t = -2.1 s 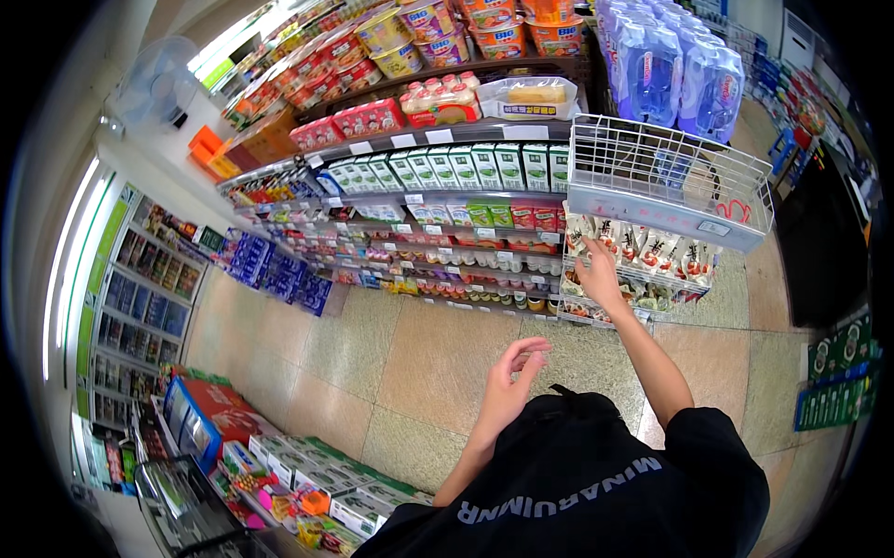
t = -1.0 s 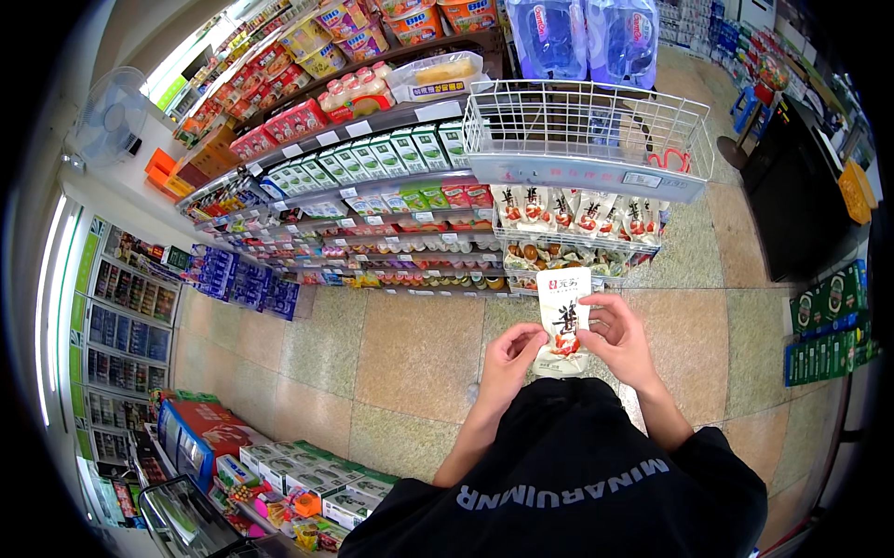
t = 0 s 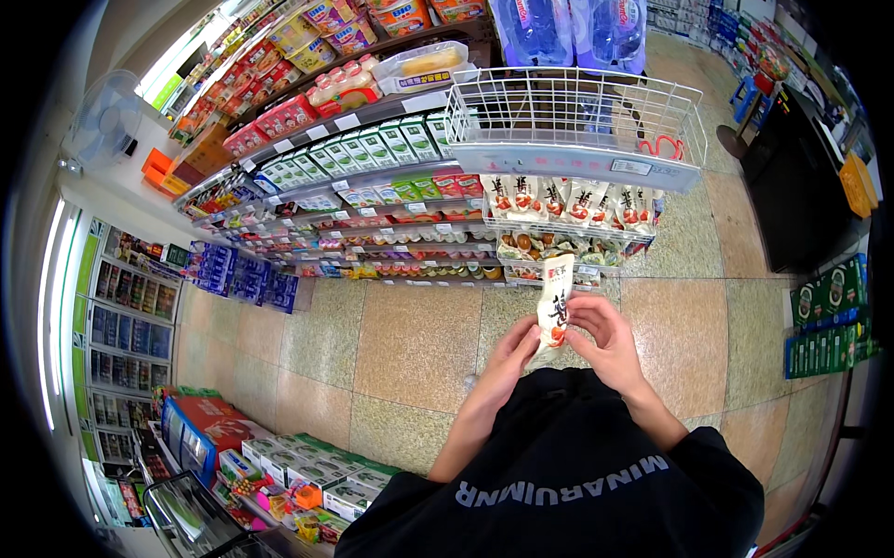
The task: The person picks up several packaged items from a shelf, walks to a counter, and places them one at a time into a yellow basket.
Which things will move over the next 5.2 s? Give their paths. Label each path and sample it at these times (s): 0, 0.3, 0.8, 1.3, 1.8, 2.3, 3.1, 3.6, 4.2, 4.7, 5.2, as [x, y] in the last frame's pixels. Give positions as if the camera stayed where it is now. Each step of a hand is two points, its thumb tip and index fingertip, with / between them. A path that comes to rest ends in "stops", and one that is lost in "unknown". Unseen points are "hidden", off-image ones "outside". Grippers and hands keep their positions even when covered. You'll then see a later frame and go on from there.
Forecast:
white snack pouch with red and black print: [555, 307] [557, 322] [552, 323] [565, 319] [612, 328] [689, 346] [796, 268] [823, 296] [853, 227] [862, 179] [853, 200]
left hand: [533, 325]/[543, 314] [548, 336]/[555, 328] [528, 331]/[543, 328] [544, 331]/[549, 325] [582, 335]/[591, 328] [676, 350]/[674, 343] [783, 273]/[778, 272] [814, 297]/[810, 297] [844, 231]/[842, 231] [859, 180]/[858, 178] [852, 211]/[850, 205]
right hand: [569, 335]/[570, 305] [567, 338]/[564, 318] [566, 337]/[569, 308] [573, 340]/[584, 298] [623, 345]/[641, 315] [685, 364]/[689, 349] [787, 289]/[794, 282] [813, 309]/[817, 312] [852, 240]/[854, 241] [861, 215]/[863, 218] [863, 213]/[865, 216]

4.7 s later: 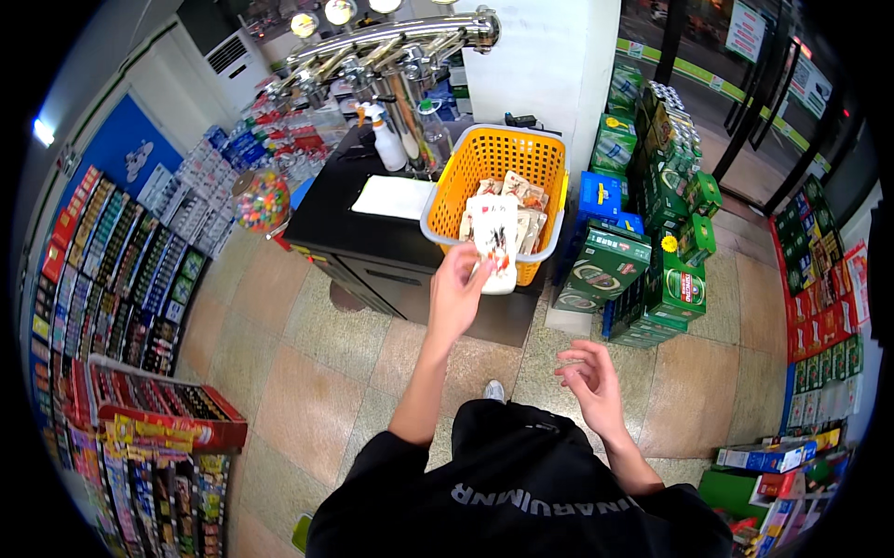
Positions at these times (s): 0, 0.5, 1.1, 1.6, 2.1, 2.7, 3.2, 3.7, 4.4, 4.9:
white snack pouch with red and black print: [494, 243] [509, 227] [507, 217] hidden hidden hidden hidden hidden hidden hidden
left hand: [493, 264]/[485, 253] [525, 249]/[512, 241] [536, 272]/[525, 260] [574, 435]/[548, 430] outside outside unknown
right hand: [566, 375]/[574, 347] [562, 324]/[571, 300] [591, 318]/[585, 295] [613, 400]/[588, 384] outside outside unknown

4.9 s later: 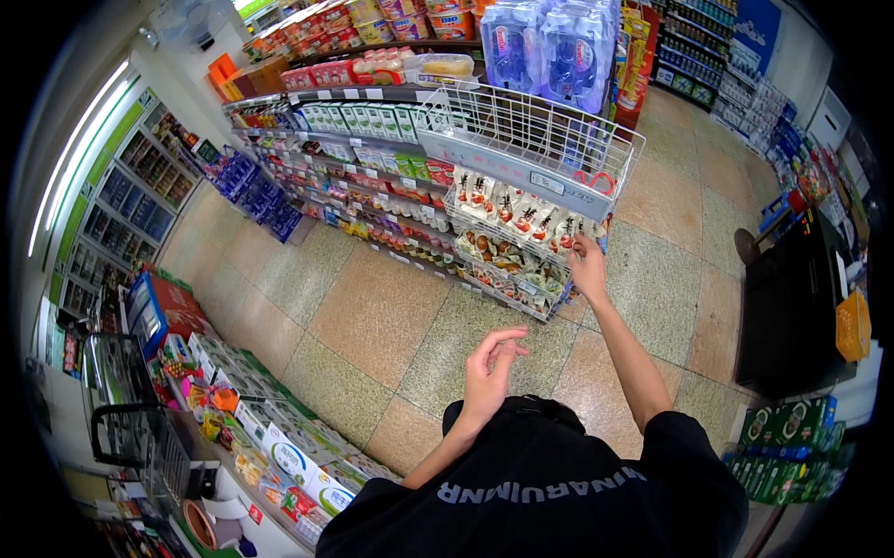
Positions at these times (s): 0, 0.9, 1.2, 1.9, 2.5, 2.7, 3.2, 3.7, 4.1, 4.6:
white snack pouch with red and black print: [574, 234] [542, 323] [542, 329] [541, 327] [543, 348] [540, 348] [533, 340] [532, 339] [533, 339] [541, 345]
left hand: [513, 344]/[523, 333] [519, 344]/[525, 337] [515, 347]/[522, 342] [516, 350]/[524, 339] [525, 359]/[528, 347] [522, 359]/[528, 349] [514, 352]/[521, 344] [514, 353]/[521, 342] [514, 352]/[521, 342] [521, 358]/[529, 348]
right hand: [572, 254]/[576, 236] [558, 366]/[559, 337] [556, 370]/[559, 344] [550, 368]/[552, 347] [552, 364]/[556, 344] [554, 362]/[562, 339] [548, 367]/[565, 335] [548, 367]/[563, 335] [549, 366]/[563, 335] [552, 368]/[559, 346]

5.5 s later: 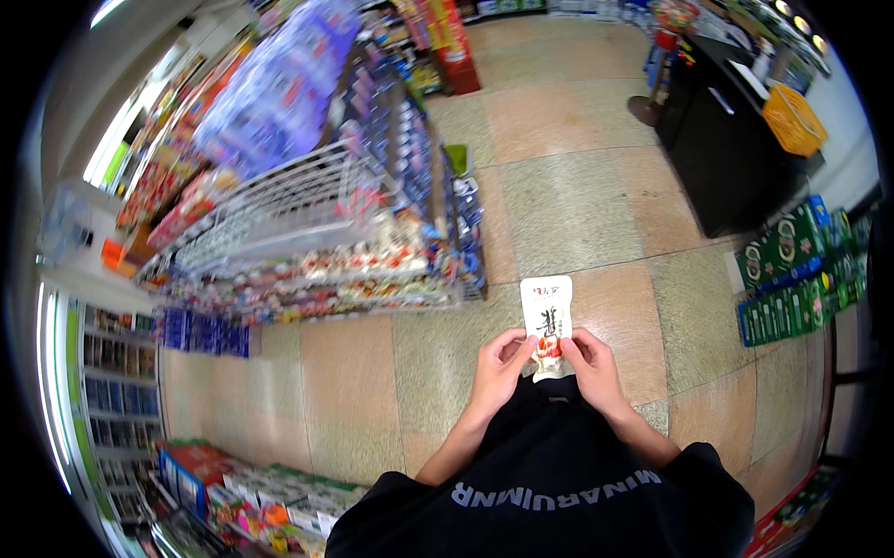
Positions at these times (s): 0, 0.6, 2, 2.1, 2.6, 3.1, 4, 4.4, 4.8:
white snack pouch with red and black print: [548, 326] [697, 308] [790, 142] [798, 129] [791, 141] [801, 129] hidden hidden hidden
left hand: [533, 340]/[537, 335] [686, 308]/[687, 309] [786, 135]/[786, 139] [793, 123]/[793, 127] [795, 147]/[792, 147] [804, 132]/[801, 131] [745, 192]/[732, 186] [731, 279]/[718, 277] [643, 324]/[627, 321]
right hand: [564, 341]/[554, 344] [700, 328]/[693, 325] [796, 163]/[796, 162] [804, 159]/[803, 157] [809, 152]/[808, 150] [811, 144]/[809, 142] [756, 175]/[738, 161] [731, 236]/[714, 234] [638, 281]/[613, 283]

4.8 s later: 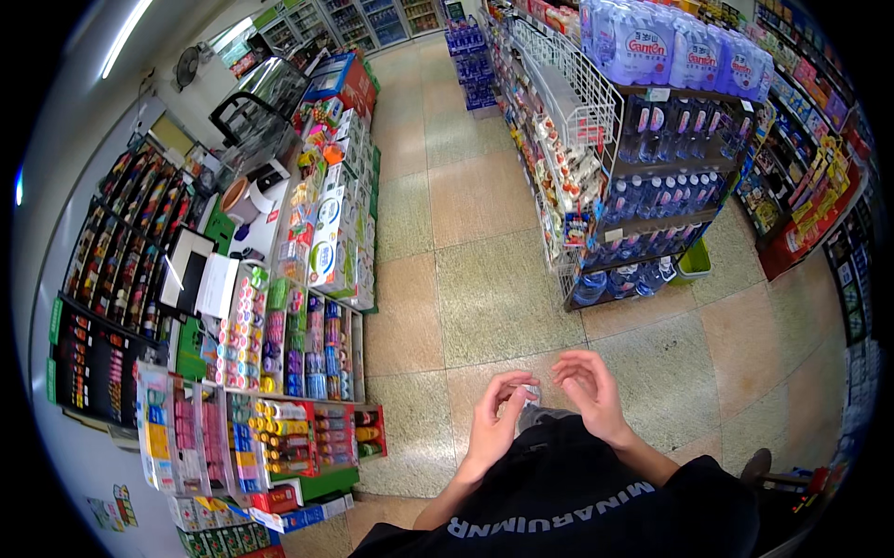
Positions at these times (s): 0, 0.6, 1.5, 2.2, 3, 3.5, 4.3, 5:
white snack pouch with red and black print: hidden [577, 175] [585, 188] [491, 177] [477, 169] [481, 187] [477, 184] [477, 181]
left hand: [524, 390]/[528, 375] [506, 244]/[516, 241] [475, 206]/[484, 209] [485, 201]/[497, 197] [476, 197]/[489, 200] [479, 215]/[496, 223] [476, 206]/[487, 210] [474, 204]/[486, 208]
right hand: [566, 383]/[564, 356] [559, 242]/[566, 230] [586, 222]/[594, 208] [496, 228]/[510, 220] [479, 221]/[491, 211] [475, 230]/[488, 222] [486, 227]/[500, 224] [489, 224]/[507, 220]

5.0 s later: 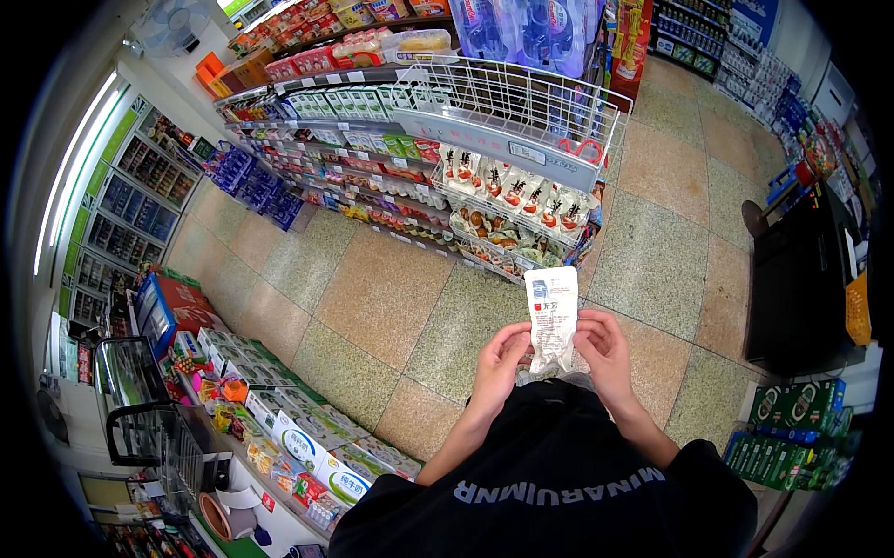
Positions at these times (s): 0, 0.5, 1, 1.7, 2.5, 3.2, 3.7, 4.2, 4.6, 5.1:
white snack pouch with red and black print: [553, 321] [555, 322] [553, 322] [556, 327] [690, 331] [773, 391] [819, 354] [837, 331] [862, 310] [853, 326]
left hand: [526, 336]/[533, 325] [528, 336]/[536, 325] [528, 337]/[535, 326] [553, 345]/[553, 332] [674, 333]/[673, 333] [772, 381]/[768, 385] [817, 345]/[814, 348] [836, 321]/[833, 326] [862, 303]/[859, 307] [855, 321]/[852, 319]
right hand: [575, 338]/[580, 315] [575, 340]/[581, 318] [575, 340]/[582, 319] [571, 345]/[564, 332] [696, 343]/[687, 337] [769, 401]/[765, 393] [819, 363]/[814, 358] [835, 344]/[832, 342] [855, 333]/[854, 330] [864, 331]/[864, 329]

